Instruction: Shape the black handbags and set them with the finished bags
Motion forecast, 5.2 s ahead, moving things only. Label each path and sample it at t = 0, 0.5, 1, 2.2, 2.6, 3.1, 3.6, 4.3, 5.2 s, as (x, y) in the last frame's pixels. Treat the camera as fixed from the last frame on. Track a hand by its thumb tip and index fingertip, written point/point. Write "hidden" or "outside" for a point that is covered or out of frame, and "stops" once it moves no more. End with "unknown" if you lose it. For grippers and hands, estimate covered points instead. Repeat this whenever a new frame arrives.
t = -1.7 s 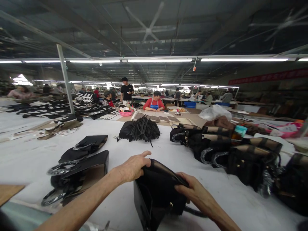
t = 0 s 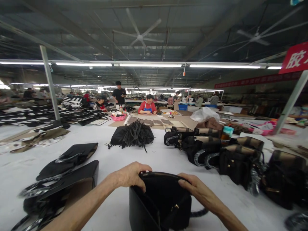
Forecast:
black handbag with loop handles: (160, 202) (158, 201) (159, 201) (157, 205) (161, 208) (154, 206) (150, 206) (145, 208) (144, 209)
left hand: (145, 193)/(150, 182) (148, 178)/(149, 180) (150, 175)/(154, 178) (148, 179)/(151, 182) (141, 192)/(146, 177) (145, 180)/(148, 179) (146, 185)/(146, 172) (120, 208)/(127, 199) (122, 190)/(118, 204)
right hand: (180, 181)/(178, 188) (181, 182)/(180, 189) (179, 181)/(179, 188) (157, 176)/(159, 181) (154, 176)/(157, 179) (164, 180)/(168, 187) (153, 176)/(155, 179) (159, 179)/(153, 177) (150, 177)/(157, 184)

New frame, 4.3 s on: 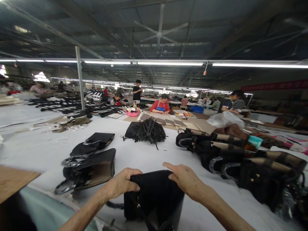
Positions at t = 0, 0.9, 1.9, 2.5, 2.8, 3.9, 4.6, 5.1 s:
black handbag with loop handles: (154, 200) (152, 199) (151, 196) (152, 201) (154, 207) (154, 210) (158, 213) (164, 211)
left hand: (138, 191)/(143, 185) (141, 177)/(136, 187) (142, 176)/(138, 183) (143, 182)/(139, 189) (146, 184)/(137, 190) (141, 186)/(136, 194) (141, 186)/(137, 198) (144, 184)/(136, 196)
right hand: (173, 175)/(167, 172) (165, 171)/(171, 179) (163, 169)/(161, 175) (158, 173)/(163, 179) (150, 180)/(154, 187) (147, 182)/(150, 190) (149, 185)/(151, 191) (176, 184)/(176, 187)

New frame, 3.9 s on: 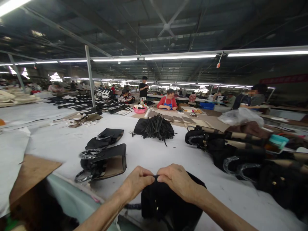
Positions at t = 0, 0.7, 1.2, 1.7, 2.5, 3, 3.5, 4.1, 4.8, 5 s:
black handbag with loop handles: (169, 205) (174, 208) (180, 208) (193, 225) (164, 186) (163, 176) (169, 187) (167, 195) (170, 186) (171, 187)
left hand: (155, 181)/(151, 188) (156, 181)/(152, 192) (158, 179)/(150, 190) (171, 197)/(173, 187) (143, 180)/(138, 163) (139, 169)/(147, 163) (150, 167)/(155, 160) (145, 172)/(156, 171) (156, 170)/(160, 171) (156, 171)/(159, 172)
right hand: (161, 177)/(164, 185) (163, 181)/(165, 187) (190, 182)/(190, 185) (176, 182)/(170, 169) (187, 181)/(183, 178) (181, 191)/(178, 178) (214, 213)/(212, 192) (205, 198)/(204, 201) (202, 181)/(197, 172) (201, 179)/(195, 174)

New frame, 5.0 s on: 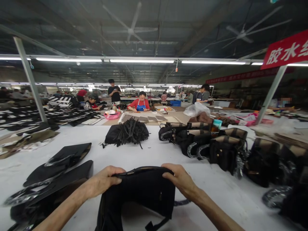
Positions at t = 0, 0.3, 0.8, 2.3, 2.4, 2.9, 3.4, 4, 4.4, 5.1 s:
black handbag with loop handles: (139, 194) (138, 199) (137, 200) (142, 200) (142, 200) (142, 202) (139, 198) (140, 200) (137, 203) (137, 199)
left hand: (122, 184)/(127, 182) (122, 181)/(125, 185) (123, 184)/(125, 188) (129, 180)/(126, 179) (129, 177)/(125, 180) (129, 177)/(126, 184) (130, 173)/(127, 180) (127, 174)/(122, 182) (120, 174)/(123, 171) (98, 223)/(113, 193)
right hand: (166, 175)/(161, 171) (165, 171)/(164, 177) (156, 172)/(152, 172) (140, 171)/(145, 174) (140, 172)/(145, 175) (139, 171)/(142, 175) (151, 171)/(155, 175) (161, 177)/(167, 186) (140, 182)/(133, 173) (141, 171)/(142, 175)

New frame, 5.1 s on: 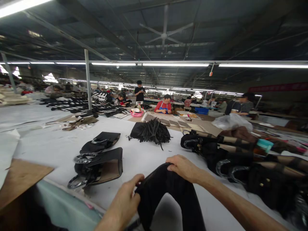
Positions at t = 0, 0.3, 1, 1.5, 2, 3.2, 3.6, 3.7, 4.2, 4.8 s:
black handbag with loop handles: (166, 191) (173, 195) (175, 192) (174, 190) (171, 186) (171, 187) (172, 187) (172, 187) (173, 190) (173, 192)
left hand: (135, 196)/(145, 178) (142, 177)/(150, 171) (159, 167)/(160, 170) (162, 164)/(158, 172) (160, 161)/(154, 167) (165, 164)/(162, 170) (165, 165)/(160, 171) (164, 164)/(161, 171) (163, 161)/(161, 171) (155, 171)/(158, 170)
right hand: (170, 168)/(170, 172) (185, 176)/(187, 181) (185, 176)/(186, 179) (184, 173)/(185, 177) (177, 165)/(185, 169) (172, 162)/(179, 169) (173, 162)/(176, 170) (175, 164)/(176, 169) (167, 166)/(171, 170) (167, 166)/(170, 170)

